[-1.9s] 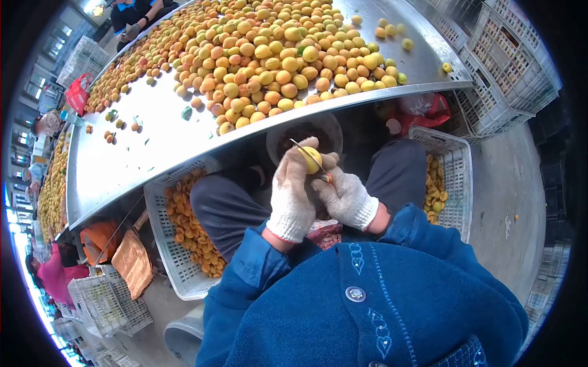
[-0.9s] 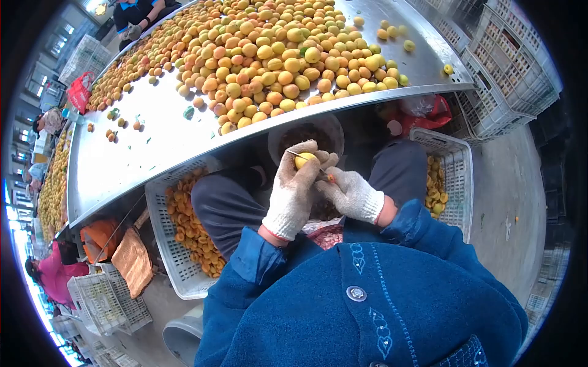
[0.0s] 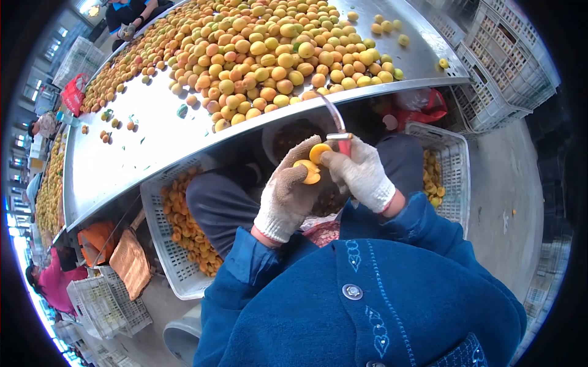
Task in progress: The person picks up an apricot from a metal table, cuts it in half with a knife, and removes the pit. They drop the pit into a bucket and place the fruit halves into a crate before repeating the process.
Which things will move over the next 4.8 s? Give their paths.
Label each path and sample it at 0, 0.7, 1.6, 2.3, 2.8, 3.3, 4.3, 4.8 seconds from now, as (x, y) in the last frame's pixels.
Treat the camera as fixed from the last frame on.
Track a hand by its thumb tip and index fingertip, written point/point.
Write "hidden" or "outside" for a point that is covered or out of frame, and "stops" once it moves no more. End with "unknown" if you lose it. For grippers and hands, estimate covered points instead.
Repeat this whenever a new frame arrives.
curved knife with red handle: (343, 136) (378, 102) (373, 111) (360, 123) (333, 123) (299, 74) (279, 69) (282, 117)
yellow-orange apricot: (312, 165) (320, 166) (323, 179) (339, 175) (247, 150) hidden hidden hidden
left hand: (303, 166)/(316, 140) (320, 164)/(320, 153) (331, 175)/(326, 162) (333, 183)/(339, 164) (244, 148)/(244, 139) (173, 168)/(174, 162) (262, 155)/(266, 148) (264, 145)/(263, 124)
right hand: (323, 158)/(326, 146) (346, 115)/(343, 118) (352, 111)/(347, 112) (352, 108)/(350, 124) (321, 130)/(322, 132) (292, 90)/(302, 80) (273, 77)/(283, 72) (278, 137)/(277, 144)

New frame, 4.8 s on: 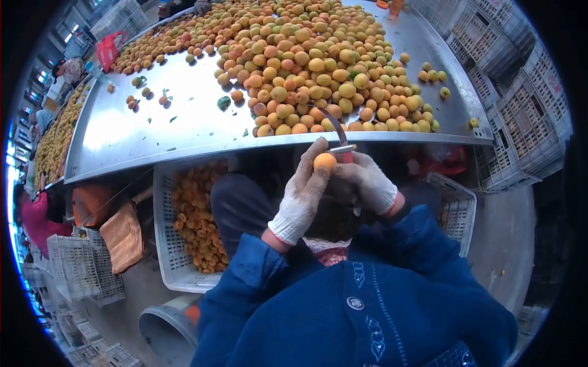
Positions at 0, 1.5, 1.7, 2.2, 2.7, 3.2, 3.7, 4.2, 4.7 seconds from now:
curved knife with red handle: (345, 145) (344, 190) (340, 193) (338, 197) (330, 199) (334, 200) (335, 208) (332, 210) (329, 205)
yellow-orange apricot: (324, 163) (323, 191) (325, 193) (324, 196) (321, 197) (318, 197) (310, 193) (310, 194) (317, 190)
left hand: (323, 167)/(322, 145) (312, 184)/(327, 179) (314, 187)/(327, 184) (316, 192)/(329, 186) (314, 195)/(321, 192) (298, 185)/(323, 186) (280, 180)/(322, 184) (284, 180)/(326, 183) (299, 179)/(331, 175)
right hand: (337, 164)/(331, 169) (339, 206)/(340, 199) (335, 209)/(338, 202) (330, 215)/(336, 207) (321, 212)/(328, 207) (345, 195)/(336, 229) (329, 225)/(331, 217) (322, 223)/(327, 209) (321, 219)/(326, 207)

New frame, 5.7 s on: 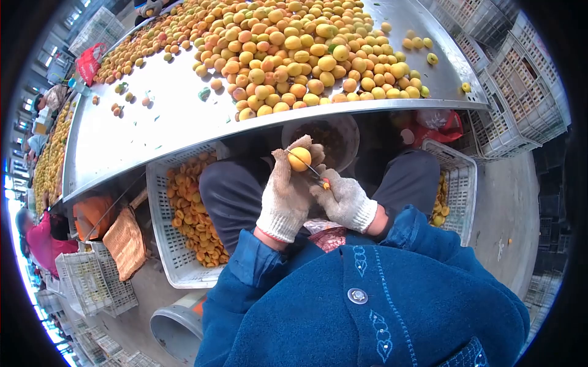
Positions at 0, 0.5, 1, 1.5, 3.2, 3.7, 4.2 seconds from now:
curved knife with red handle: (320, 177) (321, 179) (322, 178) (327, 164) (381, 116) (368, 123) (297, 128)
yellow-orange apricot: (299, 159) (295, 160) (302, 166) (310, 167) (334, 177) (328, 176) (234, 165)
left hand: (275, 149)/(305, 139) (275, 151)/(303, 146) (303, 168)/(308, 146) (311, 178)/(312, 154) (339, 182)/(338, 164) (316, 158)/(331, 159) (220, 160)/(230, 152)
right hand: (313, 190)/(316, 173) (313, 192)/(309, 187) (319, 192)/(327, 169) (324, 180)/(320, 153) (363, 112)/(360, 124) (350, 134)/(353, 132) (287, 146)/(292, 139)

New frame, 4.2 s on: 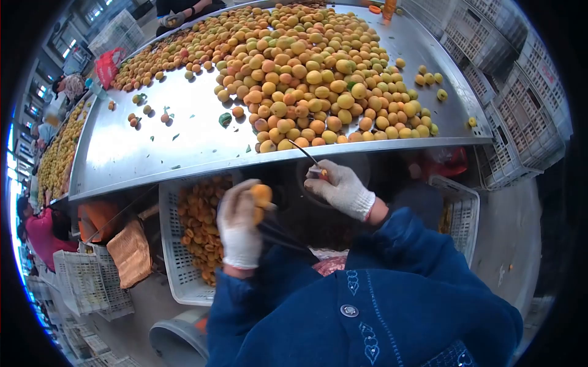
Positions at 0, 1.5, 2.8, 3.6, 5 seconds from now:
curved knife with red handle: (318, 167) hidden (349, 192) (339, 203) (361, 205)
yellow-orange apricot: hidden hidden (319, 199) (324, 211) (325, 208)
left hand: (248, 194)/(256, 186) (240, 184)/(249, 179) (314, 201)/(316, 188) (334, 224)/(324, 198) (332, 220)/(322, 193)
right hand: (308, 184)/(312, 177) (269, 138)/(275, 133) (325, 207)/(325, 191) (335, 217)/(334, 194) (359, 215)/(343, 214)

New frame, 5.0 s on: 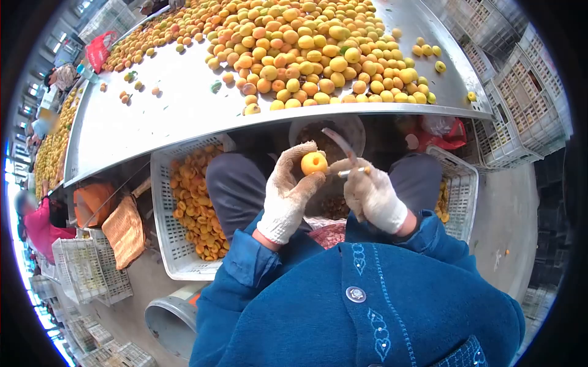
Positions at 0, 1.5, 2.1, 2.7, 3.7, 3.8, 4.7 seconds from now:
curved knife with red handle: (354, 161) (340, 179) (339, 178) (337, 182) (338, 179) (338, 179) (352, 162)
yellow-orange apricot: (314, 164) (327, 160) (322, 159) (326, 160) (325, 163) (325, 163) (333, 168)
left hand: (322, 177)/(312, 148) (311, 150)/(330, 146) (299, 145)/(329, 143) (312, 154)/(332, 144) (305, 150)/(330, 149) (308, 151)/(331, 148) (323, 164)/(332, 155)
right hand: (351, 170)/(335, 172) (326, 190)/(334, 172) (330, 191)/(334, 175) (325, 192)/(330, 179) (325, 191)/(319, 185) (327, 192)/(322, 185) (340, 182)/(348, 159)

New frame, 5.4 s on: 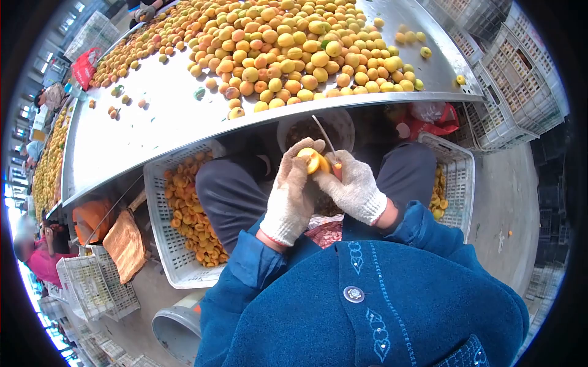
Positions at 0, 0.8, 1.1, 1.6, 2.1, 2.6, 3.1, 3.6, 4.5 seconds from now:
curved knife with red handle: (335, 158) (380, 115) (375, 118) (369, 131) (390, 119) (334, 158) (337, 141) (275, 99) (233, 75)
yellow-orange apricot: (313, 162) (317, 177) (323, 181) (326, 184) (336, 177) (324, 173) (312, 169) hidden hidden
left hand: (301, 158)/(310, 143) (333, 182)/(322, 160) (342, 186)/(330, 167) (346, 188)/(334, 172) (354, 189)/(345, 174) (340, 193)/(336, 171) (322, 177)/(310, 160) (182, 179)/(170, 172) (203, 156)/(200, 145)
right hand: (316, 176)/(327, 159) (346, 128)/(342, 123) (335, 124)/(332, 114) (328, 140)/(333, 128) (367, 115)/(364, 122) (330, 179)/(334, 164) (338, 158)/(340, 145) (273, 111)/(282, 103) (232, 93)/(236, 85)

